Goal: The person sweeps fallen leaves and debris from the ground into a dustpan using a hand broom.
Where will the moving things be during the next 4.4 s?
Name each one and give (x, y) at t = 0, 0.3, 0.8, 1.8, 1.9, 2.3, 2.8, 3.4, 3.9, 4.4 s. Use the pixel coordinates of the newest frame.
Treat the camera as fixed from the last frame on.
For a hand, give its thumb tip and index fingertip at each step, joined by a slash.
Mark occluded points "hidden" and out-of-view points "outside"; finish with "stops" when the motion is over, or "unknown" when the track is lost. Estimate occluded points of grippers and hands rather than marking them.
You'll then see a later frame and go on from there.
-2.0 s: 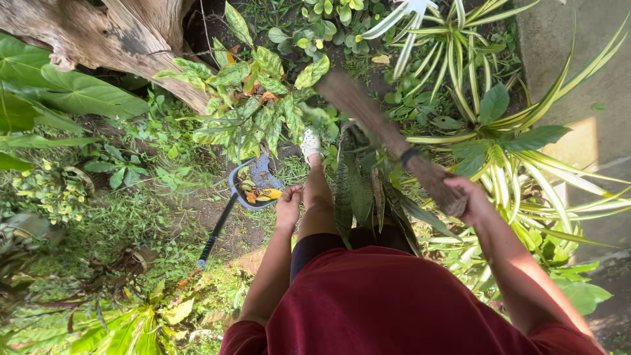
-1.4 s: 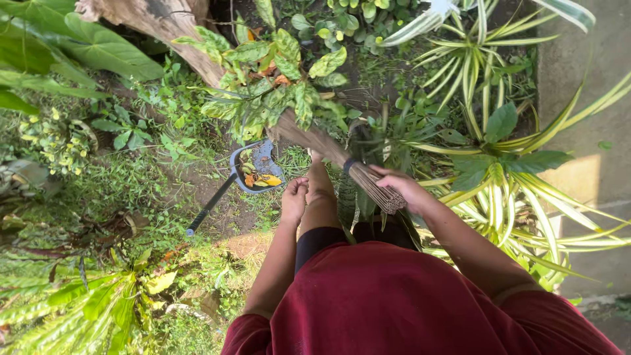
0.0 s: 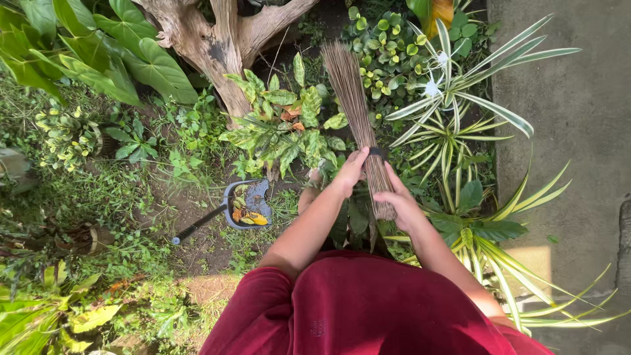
brown stick hand broom: (363, 130) (330, 70) (341, 113) (391, 157) (385, 152) (293, 203) (305, 193) (287, 195) (281, 227) (255, 243)
left hand: (367, 151)/(367, 151) (308, 165)/(312, 161) (288, 182)/(292, 182) (303, 219)/(307, 216) (301, 225)/(304, 223) (261, 244)/(264, 240) (195, 244)/(176, 253) (203, 226)/(202, 224) (204, 221)/(203, 219) (202, 221)/(202, 220)
right hand: (376, 198)/(384, 162) (332, 107)/(343, 87) (369, 153)/(363, 130) (405, 184)/(405, 167) (391, 170)/(391, 171) (298, 214)/(301, 214) (295, 200)/(315, 194) (279, 215)/(297, 200) (291, 265)/(303, 248) (279, 272)/(280, 259)

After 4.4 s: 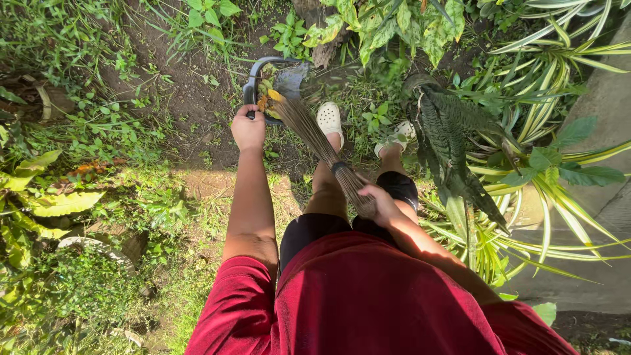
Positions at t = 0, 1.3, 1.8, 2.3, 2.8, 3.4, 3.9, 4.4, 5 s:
brown stick hand broom: (325, 153) (334, 138) (381, 110) (395, 134) (349, 149) (318, 156) (282, 65) (325, 144) (326, 172)
gray long-handled dustpan: (274, 87) (275, 89) (275, 91) (277, 91) (279, 91) (268, 87) (260, 133) (265, 144) (264, 147)
pile of fallen leaves and debris: (268, 101) (278, 103) (281, 106) (281, 105) (282, 106) (271, 111) (271, 137) (279, 147) (278, 150)
left hand: (258, 111)/(256, 109) (260, 108)/(259, 106) (258, 109)/(257, 107) (258, 107)/(258, 104) (260, 103)/(257, 102) (250, 126)/(247, 122) (247, 197)/(247, 194) (257, 184)/(255, 185) (254, 192)/(255, 191)
right hand: (363, 194)/(355, 177) (353, 177)/(351, 158) (373, 149)/(388, 128) (405, 184)/(410, 160) (385, 191)/(376, 171) (364, 196)/(353, 171) (320, 108)/(312, 76) (381, 172)/(367, 151) (367, 202)/(359, 180)

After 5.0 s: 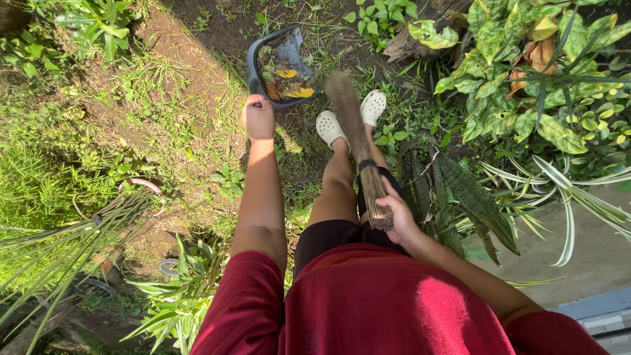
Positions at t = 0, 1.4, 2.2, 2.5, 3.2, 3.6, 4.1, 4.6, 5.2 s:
brown stick hand broom: (360, 148) (325, 139) (320, 111) (326, 120) outside outside outside outside outside
gray long-handled dustpan: (279, 69) (275, 78) (263, 71) (258, 77) outside outside outside outside outside
pile of fallen leaves and debris: (286, 84) (284, 93) (273, 88) (265, 90) outside outside outside outside outside
left hand: (265, 101)/(265, 102) (264, 101)/(266, 100) (260, 100)/(261, 97) (237, 109)/(236, 104) outside outside outside outside outside
right hand: (380, 202)/(377, 177) (341, 173)/(329, 172) (332, 163)/(338, 136) (373, 179)/(364, 149) outside outside outside outside outside

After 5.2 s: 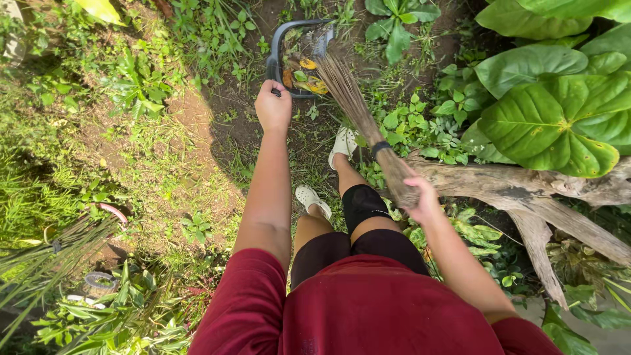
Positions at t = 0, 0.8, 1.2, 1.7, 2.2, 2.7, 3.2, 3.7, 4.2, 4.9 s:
brown stick hand broom: (368, 130) (315, 107) (374, 27) (319, 94) (266, 47) (310, 8) (283, 96) outside (278, 85) (313, 95)
gray long-handled dustpan: (299, 59) (244, 72) (250, 74) (239, 64) (229, 58) (226, 55) (219, 56) (207, 69) (196, 66) (214, 65)
pile of fallen leaves and debris: (305, 77) (254, 88) (260, 85) (250, 76) (241, 69) (238, 67) (227, 72) (218, 78) (214, 75) (225, 74)
left hand: (283, 91)/(281, 91) (227, 101)/(226, 102) (236, 105)/(233, 103) (234, 98)/(232, 96) (229, 90)/(228, 89) (232, 93)/(230, 90) (233, 90)/(233, 89) (184, 112)/(185, 112) (201, 92)/(201, 93) (197, 87)/(198, 87)
right hand: (406, 181)/(397, 159) (352, 145)/(347, 121) (391, 86)/(391, 52) (373, 141)/(363, 115) (288, 99)/(289, 63) (340, 72)/(342, 37) (328, 144)/(323, 116) (295, 12)/outside (331, 118)/(324, 96) (363, 150)/(359, 120)

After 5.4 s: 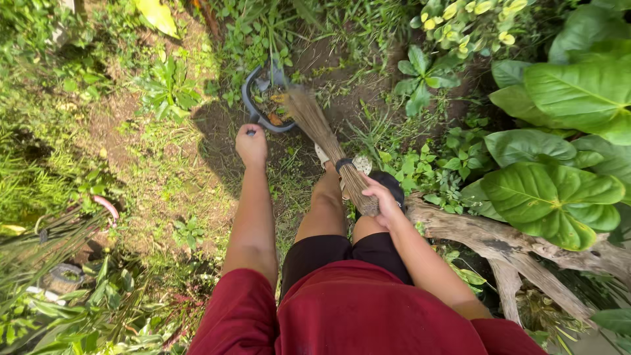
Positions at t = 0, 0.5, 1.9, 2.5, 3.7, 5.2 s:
brown stick hand broom: (332, 150) outside outside (419, 51) (346, 85) (346, 183)
gray long-handled dustpan: (268, 97) (340, 55) outside (341, 91) (334, 188) (345, 237)
pile of fallen leaves and debris: (276, 110) (346, 64) outside (351, 92) (344, 186) (351, 233)
left hand: (257, 128)/(257, 129) (295, 101)/(295, 101) (365, 27)/(364, 28) (351, 136)/(349, 136) (359, 201)/(358, 203) (376, 245)/(377, 245)
right hand: (365, 194)/(359, 173) (592, 69)/(564, 35) outside (461, 86)/(444, 59) (390, 97)/(377, 77) (368, 167)/(361, 159)

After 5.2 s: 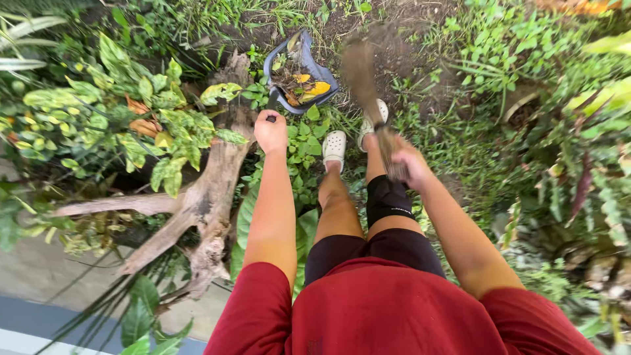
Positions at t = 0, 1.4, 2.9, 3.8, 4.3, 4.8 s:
brown stick hand broom: (375, 113) (382, 85) (400, 150) (434, 129) outside outside
gray long-handled dustpan: (299, 76) (288, 62) (287, 88) outside outside outside
pile of fallen leaves and debris: (304, 88) (295, 74) (294, 101) outside outside outside
left hand: (280, 116)/(278, 116) (282, 103)/(281, 104) (264, 133)/(265, 122) (230, 185)/(235, 144) outside outside
right hand: (397, 154)/(394, 141) (447, 131)/(423, 114) (462, 200)/(425, 184) (484, 178)/(446, 156) outside outside

